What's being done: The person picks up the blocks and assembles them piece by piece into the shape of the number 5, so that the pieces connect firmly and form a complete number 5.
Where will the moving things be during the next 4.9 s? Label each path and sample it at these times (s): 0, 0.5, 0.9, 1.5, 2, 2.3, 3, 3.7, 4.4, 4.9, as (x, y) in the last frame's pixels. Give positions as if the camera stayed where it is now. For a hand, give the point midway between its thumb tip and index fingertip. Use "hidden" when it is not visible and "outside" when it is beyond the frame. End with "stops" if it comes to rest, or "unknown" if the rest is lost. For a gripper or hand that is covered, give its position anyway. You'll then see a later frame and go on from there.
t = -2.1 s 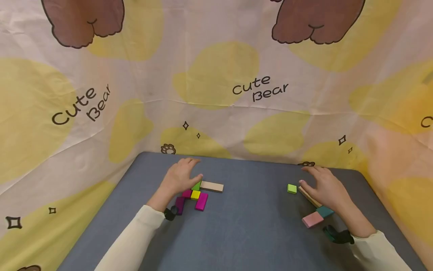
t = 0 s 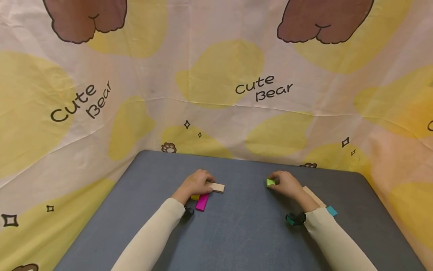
long plain wooden block: (213, 187) (214, 187) (224, 184) (237, 182) (244, 182) stops
small lime green square block: (271, 183) (260, 183) stops
left hand: (211, 186) (212, 187) (221, 183) (235, 182) (243, 182) (245, 182) (245, 183) (245, 183) (234, 176) (211, 179)
right hand: (267, 183) (256, 184) stops

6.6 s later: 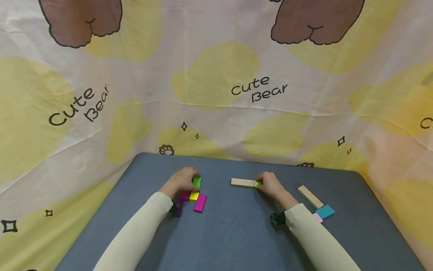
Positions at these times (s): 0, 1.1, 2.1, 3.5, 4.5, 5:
green rectangular block: (197, 183) (215, 183) (227, 184) stops
left hand: (198, 184) (216, 184) (227, 186) (223, 186) (206, 201) (202, 204)

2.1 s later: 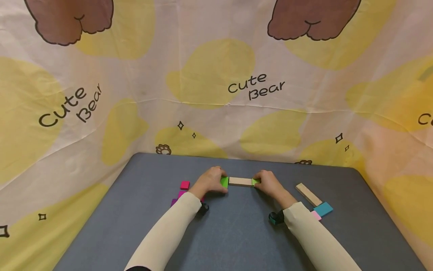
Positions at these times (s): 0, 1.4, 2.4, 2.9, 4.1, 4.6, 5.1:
magenta rectangular block: (198, 202) (198, 202) (198, 202) (199, 202) (209, 202) (220, 203) (222, 202)
left hand: (225, 185) (221, 185) (203, 201) (200, 204) (208, 202) (220, 203) (220, 203)

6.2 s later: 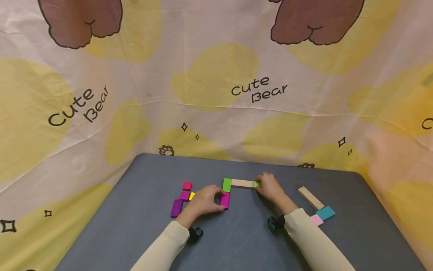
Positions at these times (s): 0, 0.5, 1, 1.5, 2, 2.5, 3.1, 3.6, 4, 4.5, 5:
long plain wooden block: (311, 198) (311, 198) (311, 198) (311, 198) (311, 198) (309, 197) (307, 195) (309, 197) (307, 196) (295, 193) (279, 194)
right hand: (254, 185) (254, 185) (254, 185) (258, 183) (276, 185) (295, 187) (302, 194) (305, 196) (304, 196) (293, 194) (277, 195)

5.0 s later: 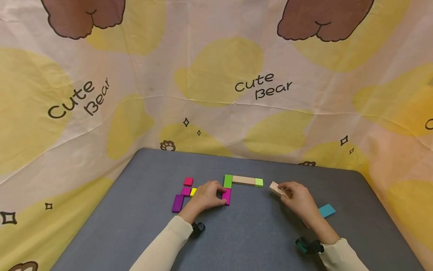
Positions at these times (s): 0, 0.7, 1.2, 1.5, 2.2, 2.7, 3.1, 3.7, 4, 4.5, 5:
long plain wooden block: (281, 192) (256, 202) (247, 208) (243, 208) stops
right hand: (278, 192) (252, 202) (243, 208) (241, 209) (239, 210) (238, 210) (235, 208) (240, 204) (247, 203) (265, 202) (282, 204)

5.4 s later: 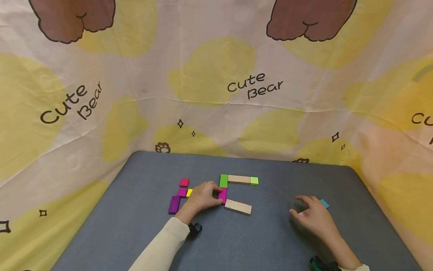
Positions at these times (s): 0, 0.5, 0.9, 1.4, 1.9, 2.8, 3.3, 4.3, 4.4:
light pink rectangular block: (307, 215) (307, 215) (307, 215) (307, 215) (307, 213) (292, 212) (275, 215) (256, 218) (256, 218)
right hand: (291, 204) (301, 211) (303, 215) (304, 218) (303, 215) (290, 214) (273, 217) (253, 221) (253, 220)

